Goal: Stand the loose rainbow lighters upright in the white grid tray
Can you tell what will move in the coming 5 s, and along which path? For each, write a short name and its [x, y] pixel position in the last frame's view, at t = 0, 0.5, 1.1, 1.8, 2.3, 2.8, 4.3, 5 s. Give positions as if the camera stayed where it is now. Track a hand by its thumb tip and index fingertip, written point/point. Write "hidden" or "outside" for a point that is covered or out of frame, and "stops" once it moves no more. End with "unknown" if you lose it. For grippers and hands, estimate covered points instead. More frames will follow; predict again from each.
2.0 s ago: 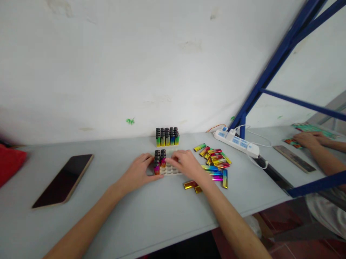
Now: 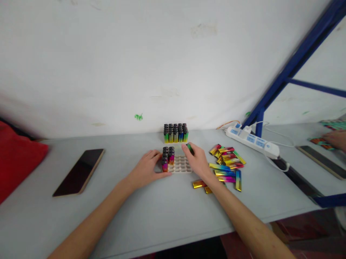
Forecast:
green and gold lighter: [190, 149] [181, 162] [172, 163] [172, 161] [172, 161] [172, 161] hidden hidden
red and gold lighter: [215, 149] [215, 149] [215, 149] [225, 145] [188, 145] [183, 152] [172, 164] [170, 167]
right hand: [183, 145]/[188, 155] [174, 157]/[183, 164] [170, 162]/[178, 164] [225, 147]/[225, 146] [188, 137]/[190, 139] [179, 147]/[182, 157] [168, 168]/[177, 169] [209, 146]/[212, 140]

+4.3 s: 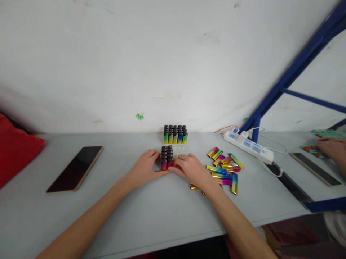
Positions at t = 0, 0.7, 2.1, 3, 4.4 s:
red and gold lighter: [213, 152] [211, 149] [191, 151] [177, 155] [175, 155]
right hand: [167, 168]/[175, 170] [207, 149]/[210, 144] [184, 147]/[189, 157] [174, 156]/[176, 158] unknown

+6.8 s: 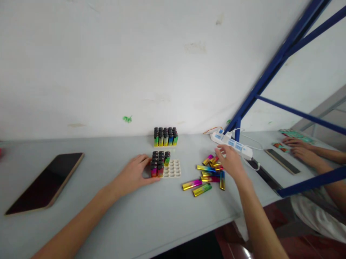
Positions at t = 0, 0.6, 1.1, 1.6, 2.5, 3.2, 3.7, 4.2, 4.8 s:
green and gold lighter: [222, 152] [213, 141] [185, 150] [179, 154] [169, 162] stops
magenta and gold lighter: [208, 160] [208, 160] [208, 160] [208, 160] [208, 160] [206, 159] [191, 147] [181, 150] [182, 152]
right hand: [215, 147]/[215, 147] [207, 143]/[208, 146] [177, 146]/[184, 159] unknown

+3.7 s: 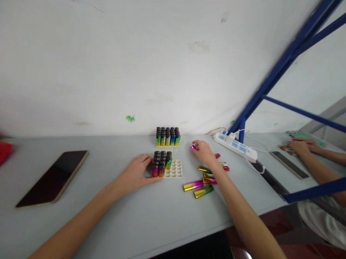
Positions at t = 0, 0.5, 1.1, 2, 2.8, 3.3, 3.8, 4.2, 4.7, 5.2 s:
magenta and gold lighter: [194, 147] [184, 151] [185, 153] [172, 164] [173, 186] [178, 189] [173, 177] [176, 163] [174, 166] [171, 167]
right hand: [193, 149]/[192, 145] [181, 143]/[179, 150] [182, 142]/[184, 157] [171, 165]/[172, 165] [171, 161]/[176, 168] [176, 184]/[182, 175] [169, 176]/[169, 172] [172, 163]/[175, 157] [172, 168]/[173, 167] [165, 170]/[171, 170]

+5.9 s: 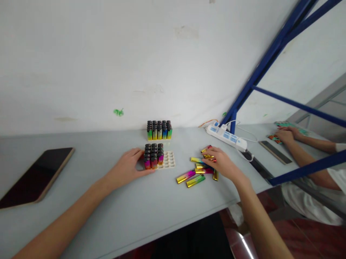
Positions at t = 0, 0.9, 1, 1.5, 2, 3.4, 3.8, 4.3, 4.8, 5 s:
blue and gold lighter: [200, 160] [177, 137] [176, 139] [177, 148] [170, 153] [163, 156] [162, 156] [160, 159] stops
green and gold lighter: [196, 181] [196, 181] [196, 181] [196, 181] [196, 181] [196, 181] [196, 181] [196, 181] [193, 177] [201, 159]
right hand: [202, 158]/[201, 156] [173, 135]/[173, 137] [170, 138]/[171, 143] [169, 146]/[175, 154] [166, 151]/[171, 158] [159, 163]/[165, 160] [160, 162]/[165, 159] [192, 157]/[193, 160] [200, 176]/[197, 173] [201, 154]/[200, 154]

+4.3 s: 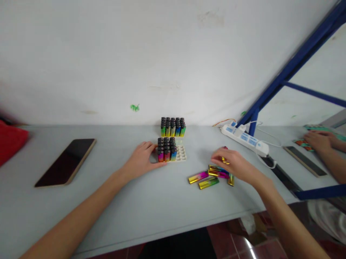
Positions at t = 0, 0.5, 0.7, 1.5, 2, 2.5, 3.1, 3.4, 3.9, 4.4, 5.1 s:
green and gold lighter: [209, 183] [206, 179] [217, 161] [189, 147] [189, 144] [179, 145] stops
red and gold lighter: [222, 150] [222, 150] [222, 150] [222, 150] [222, 150] [222, 150] [221, 146] [220, 145] [197, 139] [193, 147] [184, 148]
right hand: [206, 158]/[206, 160] [214, 178]/[210, 174] [217, 156]/[215, 155] [186, 140]/[189, 153] [186, 138]/[183, 142] [178, 146]/[177, 141] [208, 137]/[208, 136] [216, 143]/[219, 140] [191, 136]/[192, 143] [185, 144]/[191, 154] [183, 147]/[186, 153]

